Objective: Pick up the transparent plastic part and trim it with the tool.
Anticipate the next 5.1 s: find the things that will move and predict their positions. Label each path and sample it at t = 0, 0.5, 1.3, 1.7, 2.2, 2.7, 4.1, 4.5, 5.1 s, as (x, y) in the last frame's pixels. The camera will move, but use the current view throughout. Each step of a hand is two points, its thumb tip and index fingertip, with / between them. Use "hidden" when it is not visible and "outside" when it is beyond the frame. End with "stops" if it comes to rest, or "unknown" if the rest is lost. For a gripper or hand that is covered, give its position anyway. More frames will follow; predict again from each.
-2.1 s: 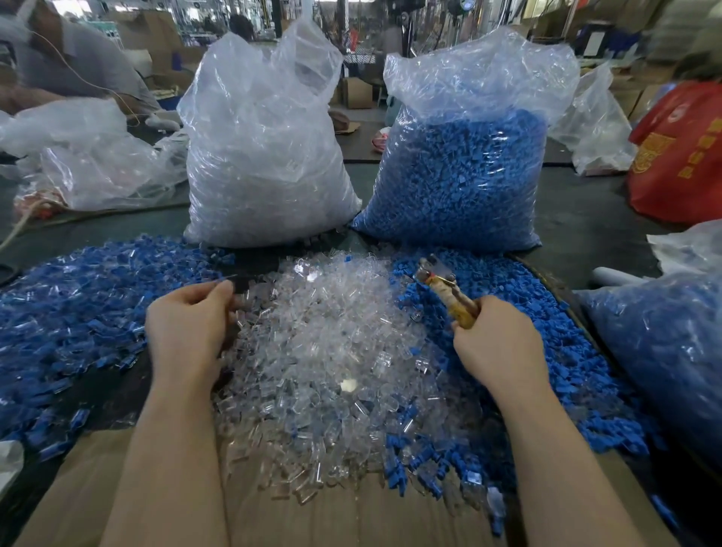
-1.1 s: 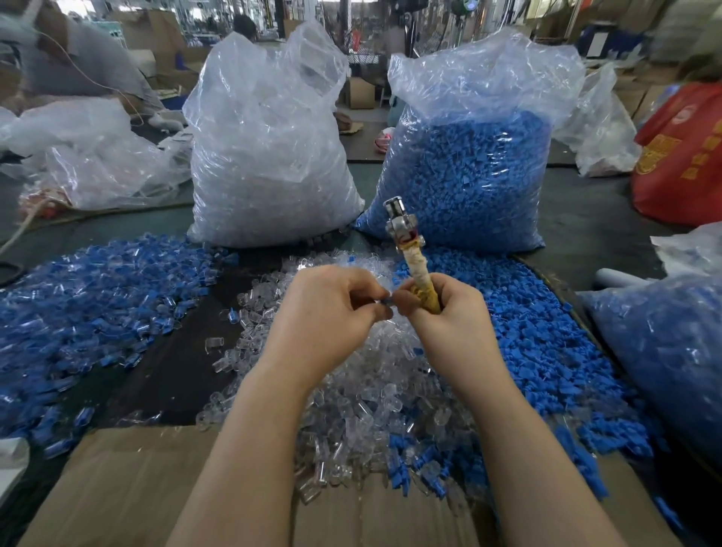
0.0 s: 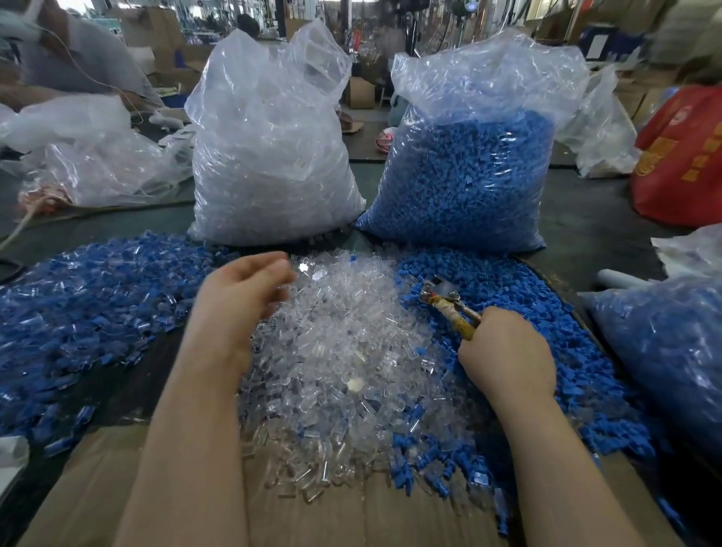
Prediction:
metal pliers with taped yellow handles: (448, 308) (447, 297) (458, 261) (461, 253) (450, 245) (458, 238) (433, 239) (430, 241) (427, 241)
small clear plastic part with blue insert: hidden hidden (374, 287) (388, 272) (403, 278) (395, 274) (403, 277) stops
left hand: (285, 264)/(287, 257) (376, 322)/(375, 319) (377, 278)/(373, 283) (389, 283)/(384, 264) (416, 286)/(402, 269) (403, 289)/(401, 259) (409, 285)/(402, 261) (410, 291)/(410, 268) (406, 286)/(406, 267)
right hand: (471, 334)/(483, 335) (471, 321)/(479, 329) (441, 297)/(448, 311) (435, 289)/(440, 300) (420, 282)/(425, 290) (423, 276)/(428, 283) (411, 277)/(421, 289) (412, 281)/(418, 292) (410, 283)/(413, 287)

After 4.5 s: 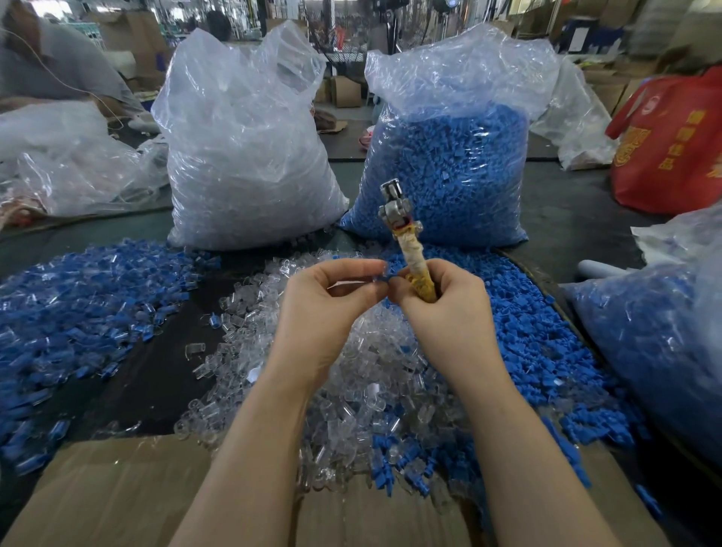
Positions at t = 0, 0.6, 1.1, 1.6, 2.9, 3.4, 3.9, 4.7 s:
metal pliers with taped yellow handles: (406, 238) (403, 238) (424, 238) (401, 278) (389, 290) (417, 278) (440, 296) (432, 306)
small clear plastic part with blue insert: (381, 279) (382, 273) (375, 269) (355, 259) (352, 259) hidden hidden hidden
left hand: (388, 289)/(387, 265) (384, 284)/(382, 265) (373, 275)/(369, 261) (359, 269)/(348, 249) (353, 268)/(347, 249) unknown
right hand: (390, 279)/(396, 290) (388, 280)/(391, 284) (404, 278)/(402, 285) (393, 323)/(405, 319) (407, 332)/(411, 325) (422, 305)/(431, 301) (461, 326)/(477, 322) (461, 333)/(471, 333)

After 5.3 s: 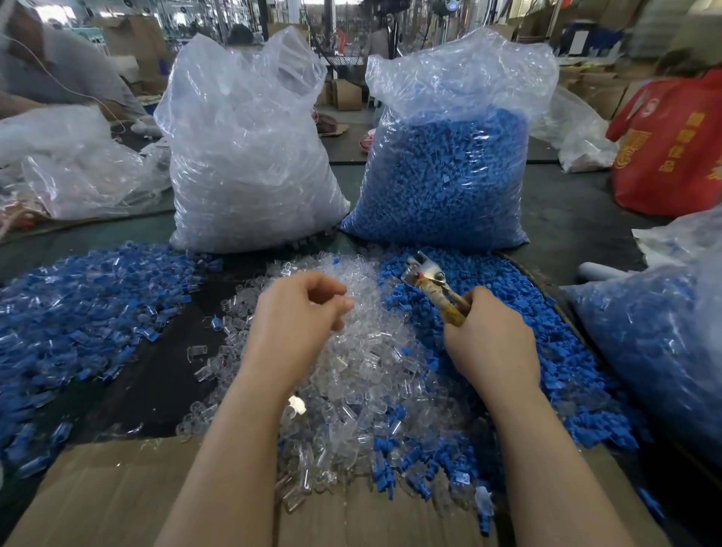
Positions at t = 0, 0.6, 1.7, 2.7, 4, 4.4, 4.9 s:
metal pliers with taped yellow handles: (434, 289) (435, 252) (431, 242) (418, 247) (416, 245) (413, 245) (402, 253)
small clear plastic part with blue insert: (345, 297) (370, 283) (380, 280) (382, 276) (377, 269) (381, 274) (380, 278)
left hand: (352, 295)/(350, 290) (368, 292)/(364, 273) (382, 289)/(376, 274) (386, 287)/(382, 271) (381, 281)/(374, 267) (384, 284)/(380, 270) (382, 286)/(380, 272)
right hand: (451, 314)/(463, 312) (412, 289)/(416, 289) (399, 281)/(404, 280) (400, 284)/(400, 282) (390, 279)/(391, 279) (387, 279)/(390, 282) (387, 289)/(388, 288)

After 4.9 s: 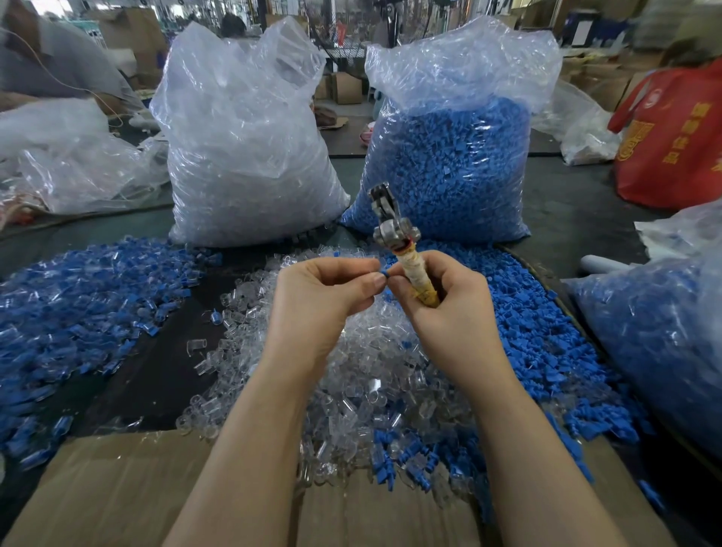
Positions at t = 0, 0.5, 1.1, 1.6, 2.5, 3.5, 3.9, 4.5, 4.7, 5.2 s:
metal pliers with taped yellow handles: (404, 246) (411, 247) (399, 281) (396, 285) (413, 270) (430, 297) (437, 286) (447, 241) (442, 241) (441, 244)
small clear plastic part with blue insert: (381, 271) (371, 263) (353, 253) (353, 255) (332, 253) hidden hidden hidden hidden hidden
left hand: (383, 279)/(381, 265) (373, 272)/(368, 258) (357, 266)/(344, 250) (355, 267)/(344, 251) (333, 261)/(331, 247) (250, 266)/(250, 262) (365, 323)/(363, 308) (417, 306)/(410, 287) (422, 298)/(404, 278) (409, 291)/(406, 277)
right hand: (388, 281)/(389, 281) (393, 285)/(395, 284) (396, 323)/(400, 311) (407, 325)/(403, 315) (423, 313)/(417, 308) (447, 327)/(461, 323) (459, 319)/(467, 318) (419, 277)/(418, 279) (412, 277)/(410, 279) (411, 286)/(403, 284)

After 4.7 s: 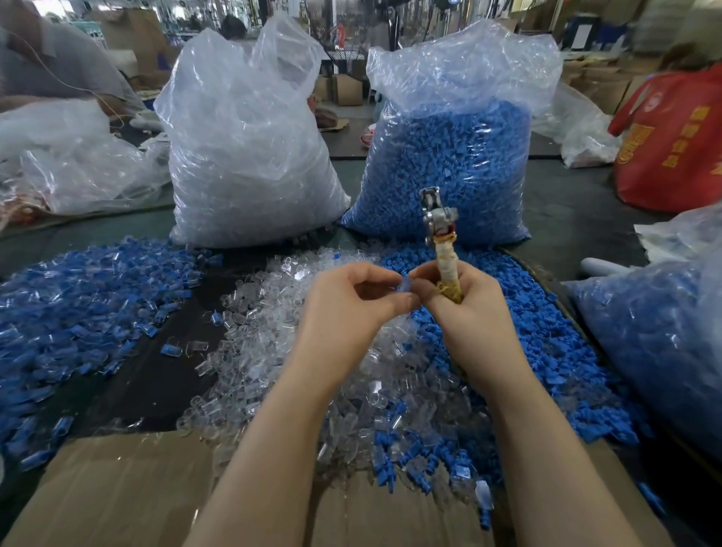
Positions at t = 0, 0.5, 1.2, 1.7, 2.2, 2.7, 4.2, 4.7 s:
metal pliers with taped yellow handles: (442, 244) (441, 246) (441, 306) (436, 308) (442, 259) (434, 243) (424, 239) (420, 242)
small clear plastic part with blue insert: (404, 285) (407, 285) (380, 267) (374, 267) (384, 275) (389, 274) (388, 264) (380, 259)
left hand: (422, 300)/(404, 280) (409, 293)/(406, 279) (376, 274)/(375, 263) (372, 276)/(374, 262) (379, 286)/(377, 269) (385, 282)/(387, 270) (391, 282)/(385, 255) (379, 269)/(377, 252)
right hand: (412, 279)/(410, 281) (411, 288)/(403, 286) (462, 333)/(472, 333) (457, 336)/(468, 338) (425, 288)/(435, 292) (397, 276)/(401, 272) (396, 272)/(401, 278) (397, 277)/(392, 278)

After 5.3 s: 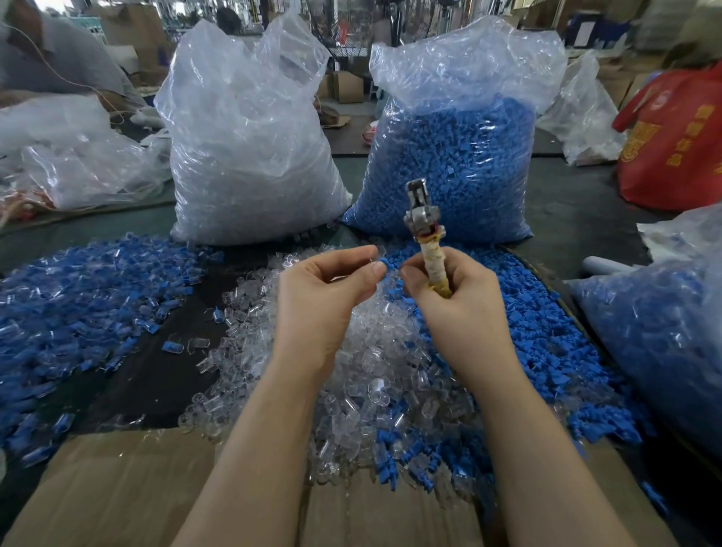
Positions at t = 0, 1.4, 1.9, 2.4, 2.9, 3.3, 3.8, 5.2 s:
metal pliers with taped yellow handles: (429, 238) (406, 272) (405, 281) (402, 283) (412, 282) (409, 286) (395, 285) (433, 300)
small clear plastic part with blue insert: (378, 257) (368, 249) (369, 250) (369, 253) (214, 280) hidden hidden hidden
left hand: (385, 269)/(378, 250) (369, 260)/(363, 240) (368, 261)/(364, 241) (368, 263)/(364, 244) (214, 273)/(223, 272) (176, 312)/(187, 300) (404, 289)/(398, 275) (331, 309)/(338, 304)
right hand: (402, 267)/(410, 284) (394, 313)/(398, 312) (397, 318)/(401, 315) (414, 323)/(405, 320) (419, 318)/(417, 313) (417, 321)/(419, 318) (402, 320)/(411, 315) (460, 328)/(468, 324)

